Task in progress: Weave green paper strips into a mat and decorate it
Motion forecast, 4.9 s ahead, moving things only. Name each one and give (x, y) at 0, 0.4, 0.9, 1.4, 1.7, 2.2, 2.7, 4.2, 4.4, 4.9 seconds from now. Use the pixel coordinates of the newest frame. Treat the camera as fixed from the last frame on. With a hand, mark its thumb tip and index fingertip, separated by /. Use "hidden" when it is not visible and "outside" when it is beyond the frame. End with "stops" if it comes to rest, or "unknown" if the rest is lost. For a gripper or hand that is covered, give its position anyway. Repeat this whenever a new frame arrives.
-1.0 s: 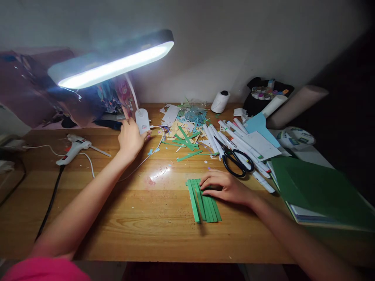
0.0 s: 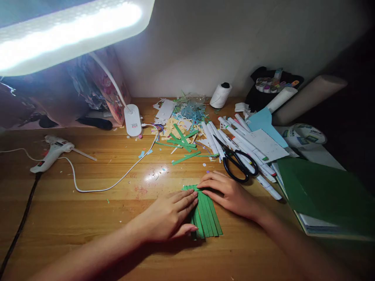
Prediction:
green paper strip: (198, 190) (198, 190) (203, 188) (200, 182) (192, 183) (193, 183) (194, 183) (209, 188) (210, 189) (205, 188)
left hand: (197, 230)/(199, 203) (198, 233)/(199, 208) (195, 217)/(201, 207) (196, 191)/(196, 192) (193, 191)/(196, 192) (194, 191)/(197, 187) (194, 191)/(196, 190) (198, 186)/(197, 190) (198, 187)/(197, 189) (199, 210)/(204, 200)
right hand: (205, 191)/(197, 189) (206, 191)/(198, 191) (205, 191)/(200, 185) (205, 202)/(196, 175) (204, 212)/(194, 174) (206, 202)/(195, 177) (204, 198)/(195, 184) (208, 190)/(206, 192) (207, 191)/(207, 193) (207, 189)/(204, 187)

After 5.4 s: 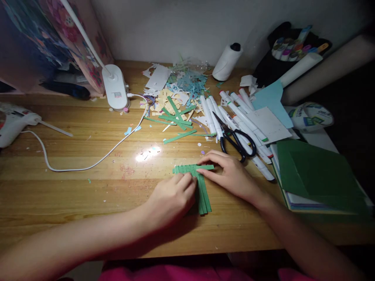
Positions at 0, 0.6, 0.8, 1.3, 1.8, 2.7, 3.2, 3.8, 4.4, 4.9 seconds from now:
green paper strip mat: (200, 190) (197, 195) (195, 195) (195, 196) (197, 194) (196, 185) (193, 188) (192, 192) (192, 192) (192, 195)
green paper strip: (198, 168) (198, 166) (197, 165) (197, 162) (204, 166) (201, 167) (189, 169) (196, 169) (196, 169) hidden
green paper strip: (180, 137) (180, 137) (180, 137) (180, 137) (180, 137) (180, 137) (180, 137) (182, 135) (191, 158) (185, 176)
left hand: (192, 188)/(195, 182) (195, 170)/(193, 173) (195, 169)/(193, 172) (195, 170)/(192, 173) (195, 168)/(195, 165) (195, 203)/(202, 186) (198, 210)/(204, 191) (166, 140)/(163, 140) (184, 157)/(182, 160) (175, 174)/(176, 176)
right hand: (199, 169)/(199, 167) (207, 188)/(196, 154) (205, 179)/(194, 159) (203, 161)/(203, 154) (207, 169)/(209, 165) (202, 174)/(189, 170) (197, 177)/(177, 171) (218, 152)/(204, 151) (204, 168)/(194, 156) (193, 179)/(187, 178)

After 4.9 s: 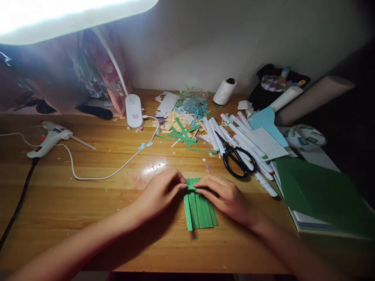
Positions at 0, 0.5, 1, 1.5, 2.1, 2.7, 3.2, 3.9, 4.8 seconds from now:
left hand: (184, 185)/(184, 187) (191, 214)/(193, 202) (187, 211)/(192, 199) (192, 193)/(190, 181) (182, 187)/(185, 190) stops
right hand: (200, 191)/(194, 190) (199, 190)/(194, 191) (197, 190)/(191, 190) (198, 199)/(191, 185) (193, 206)/(187, 174) (192, 212)/(183, 182) (193, 193)/(188, 184) (192, 186)/(190, 189) (191, 194)/(190, 180)

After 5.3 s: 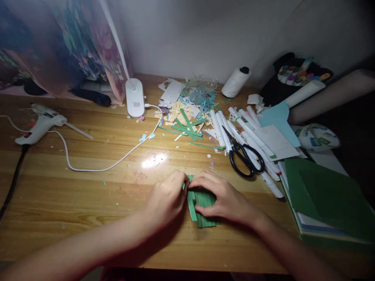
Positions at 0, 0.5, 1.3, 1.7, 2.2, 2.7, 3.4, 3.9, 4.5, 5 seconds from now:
green paper strip: (189, 183) (189, 185) (188, 186) (187, 186) (191, 177) (192, 184) (197, 189) (193, 186) (189, 184) (200, 208)
left hand: (182, 185)/(187, 188) (180, 186)/(187, 189) (181, 189)/(186, 190) (182, 188)/(187, 189) (185, 182)/(189, 181) (183, 191)/(196, 181) (179, 202)/(191, 191) (180, 211)/(190, 195) (183, 205)/(194, 186) (187, 187)/(187, 186)
right hand: (196, 207)/(188, 190) (193, 186)/(191, 188) (191, 187)/(196, 190) (192, 186)/(191, 192) (191, 186)/(191, 184) (197, 180)/(195, 180) (200, 185)/(194, 184) (199, 181)/(194, 183) (196, 179)/(195, 180) (196, 180)/(196, 181)

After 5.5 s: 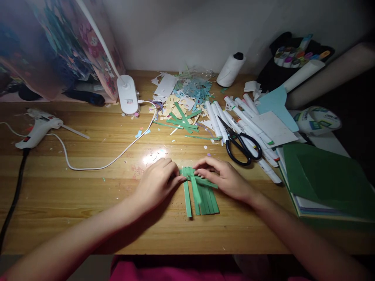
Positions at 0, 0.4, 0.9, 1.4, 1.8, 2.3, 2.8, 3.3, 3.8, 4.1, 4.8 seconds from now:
green paper strip: (203, 182) (203, 177) (203, 175) (203, 175) (204, 176) (204, 176) (202, 177) (202, 177) (203, 177) (206, 175) (193, 169)
left hand: (184, 177)/(176, 177) (184, 176)/(179, 176) (177, 176)/(182, 174) (186, 199)/(194, 185) (186, 198)/(194, 185) (184, 197)/(193, 183) (187, 204)/(194, 188) (185, 201)/(194, 187) (186, 198)/(193, 184) (186, 185)/(195, 183) (193, 179)/(196, 177)
right hand: (199, 170)/(194, 171) (203, 175)/(203, 178) (202, 173)/(202, 175) (202, 173)/(203, 175) (200, 176)/(199, 178) (201, 176)/(202, 179) (198, 176)/(197, 177) (198, 176)/(197, 177) (198, 176)/(197, 177) (199, 173)/(198, 176) (205, 179)/(199, 176)

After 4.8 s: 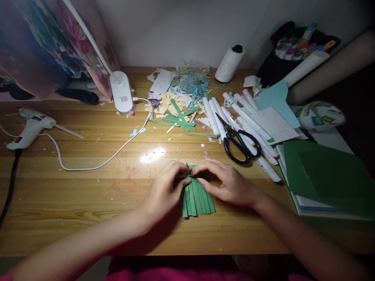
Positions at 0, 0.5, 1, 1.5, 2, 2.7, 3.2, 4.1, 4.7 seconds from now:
green paper strip: (189, 169) (190, 164) (186, 166) (186, 166) (190, 169) (203, 176) (207, 174) (200, 173) (195, 165)
left hand: (189, 179)/(191, 177) (189, 174)/(189, 177) (187, 175)/(188, 178) (187, 175)/(188, 178) (190, 178)/(191, 178) (191, 172)/(192, 173) (189, 172)/(190, 176) (195, 177)/(197, 179) (196, 175)/(196, 175)
right hand: (201, 179)/(194, 176) (199, 199)/(193, 175) (199, 185)/(194, 177) (196, 186)/(193, 178) (200, 160)/(197, 153) (200, 177)/(194, 180) (199, 176)/(196, 177) (203, 177)/(197, 165) (204, 193)/(198, 170)

